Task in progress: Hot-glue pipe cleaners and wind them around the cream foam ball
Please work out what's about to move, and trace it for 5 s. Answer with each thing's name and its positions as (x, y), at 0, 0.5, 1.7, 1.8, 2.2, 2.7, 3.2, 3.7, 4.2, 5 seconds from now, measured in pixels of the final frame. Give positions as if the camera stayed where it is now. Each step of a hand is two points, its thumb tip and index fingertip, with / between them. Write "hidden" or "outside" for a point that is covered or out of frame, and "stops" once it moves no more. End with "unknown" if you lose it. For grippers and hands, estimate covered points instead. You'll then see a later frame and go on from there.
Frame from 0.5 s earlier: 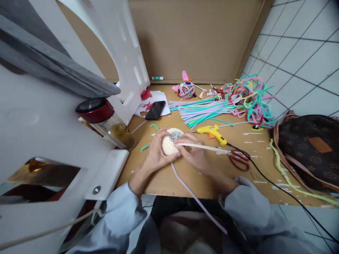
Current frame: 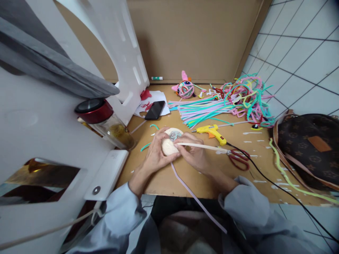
cream pipe cleaner: (201, 146) (201, 146) (200, 145) (200, 145) (200, 145) (200, 144) (200, 144) (195, 159) (181, 153) (175, 155)
yellow hot glue gun: (212, 132) (212, 132) (212, 132) (212, 132) (212, 132) (212, 132) (212, 132) (212, 132) (211, 132) (210, 120)
left hand: (179, 153)/(170, 138) (180, 154)/(168, 138) (180, 154)/(167, 140) (180, 154)/(168, 140) (180, 154)/(170, 141) (180, 154)/(169, 140) (180, 155)/(170, 141) (177, 151)/(169, 139) (171, 147)/(161, 134) (175, 148)/(161, 133)
right hand: (177, 144)/(172, 147) (177, 144)/(172, 146) (177, 143)/(173, 146) (177, 144)/(173, 146) (177, 144)/(172, 146) (178, 143)/(173, 146) (177, 143)/(173, 146) (175, 146)/(172, 145) (213, 124)/(217, 127) (210, 127)/(214, 124)

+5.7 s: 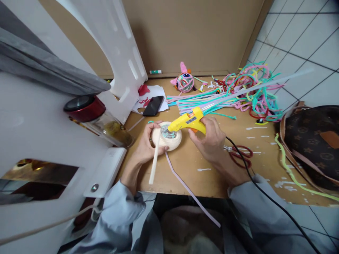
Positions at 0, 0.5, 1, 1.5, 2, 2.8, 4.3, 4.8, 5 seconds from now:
cream pipe cleaner: (155, 159) (153, 162) (154, 162) (155, 164) (154, 164) (157, 163) (196, 142) (193, 145) (192, 146)
yellow hot glue gun: (190, 121) (188, 120) (188, 121) (189, 120) (190, 122) (208, 125) (213, 131) stops
right hand: (190, 127)/(196, 121) (190, 126)/(193, 120) (192, 127)/(194, 122) (192, 127)/(194, 122) (193, 128)/(195, 124) (209, 130)/(214, 126) (177, 137)/(174, 141) (176, 139)/(172, 143) (175, 139)/(172, 144)

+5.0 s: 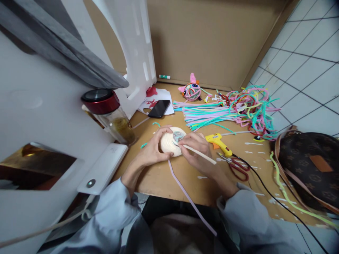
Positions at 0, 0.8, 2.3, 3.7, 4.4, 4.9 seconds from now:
cream pipe cleaner: (198, 152) (195, 155) (193, 161) (194, 159) (195, 157) (195, 156)
left hand: (172, 154)/(172, 134) (174, 147)/(171, 134) stops
right hand: (182, 144)/(178, 148) (179, 146)/(176, 149) (177, 149)/(174, 151) (176, 151)/(176, 150) (178, 148)/(179, 152) (178, 148)/(179, 152)

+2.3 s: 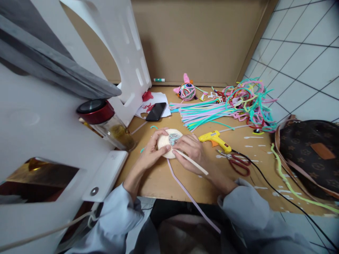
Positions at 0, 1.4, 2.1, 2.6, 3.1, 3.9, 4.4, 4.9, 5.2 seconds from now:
cream pipe cleaner: (191, 161) (191, 159) (193, 156) (193, 156) (192, 156) (195, 147) (193, 142) (189, 137) (186, 135)
left hand: (170, 146)/(167, 137) (170, 146)/(167, 137) (170, 147)/(166, 137) (170, 146)/(163, 135) (169, 145)/(162, 134) stops
right hand: (174, 150)/(172, 152) (173, 152)/(174, 151) (176, 149)/(177, 153) (176, 149)/(176, 153) (174, 154)/(175, 148) (181, 153)/(183, 150) (181, 144)/(186, 144) (181, 135)/(187, 143) (181, 137)/(185, 143)

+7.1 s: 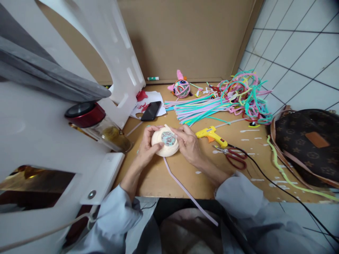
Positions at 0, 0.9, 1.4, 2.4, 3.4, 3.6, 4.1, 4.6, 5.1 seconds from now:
cream pipe cleaner: (171, 131) (175, 130) (175, 130) (175, 130) (178, 133) (178, 134) (179, 134) (182, 137) (188, 139)
right hand: (177, 135)/(165, 129) (177, 134)/(172, 126) (177, 134)/(172, 128) (176, 135)/(171, 129) (177, 135)/(172, 128) (177, 135)/(171, 130) (176, 135)/(171, 131) (183, 131)/(180, 122) (201, 122)/(193, 122)

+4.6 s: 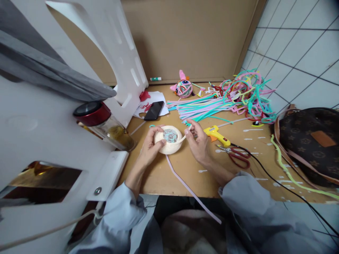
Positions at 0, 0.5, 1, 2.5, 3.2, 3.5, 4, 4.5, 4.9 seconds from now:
cream pipe cleaner: (185, 136) (191, 138) (181, 151) (186, 133) (184, 127) (182, 125) (179, 127) (188, 128) (191, 129)
left hand: (165, 140)/(162, 133) (164, 141)/(162, 133) (164, 141)/(161, 133) (162, 139)/(160, 130) (161, 137)/(158, 130) (160, 137)/(157, 129) (160, 137)/(157, 128) (167, 136)/(166, 128) (170, 132)/(171, 124)
right hand: (186, 130)/(183, 121) (204, 121)/(196, 121) (177, 145)/(167, 142) (173, 138)/(175, 140) (172, 136)/(177, 136) (170, 136)/(175, 135) (168, 136)/(176, 132) (175, 137)/(184, 133) (177, 135)/(186, 132)

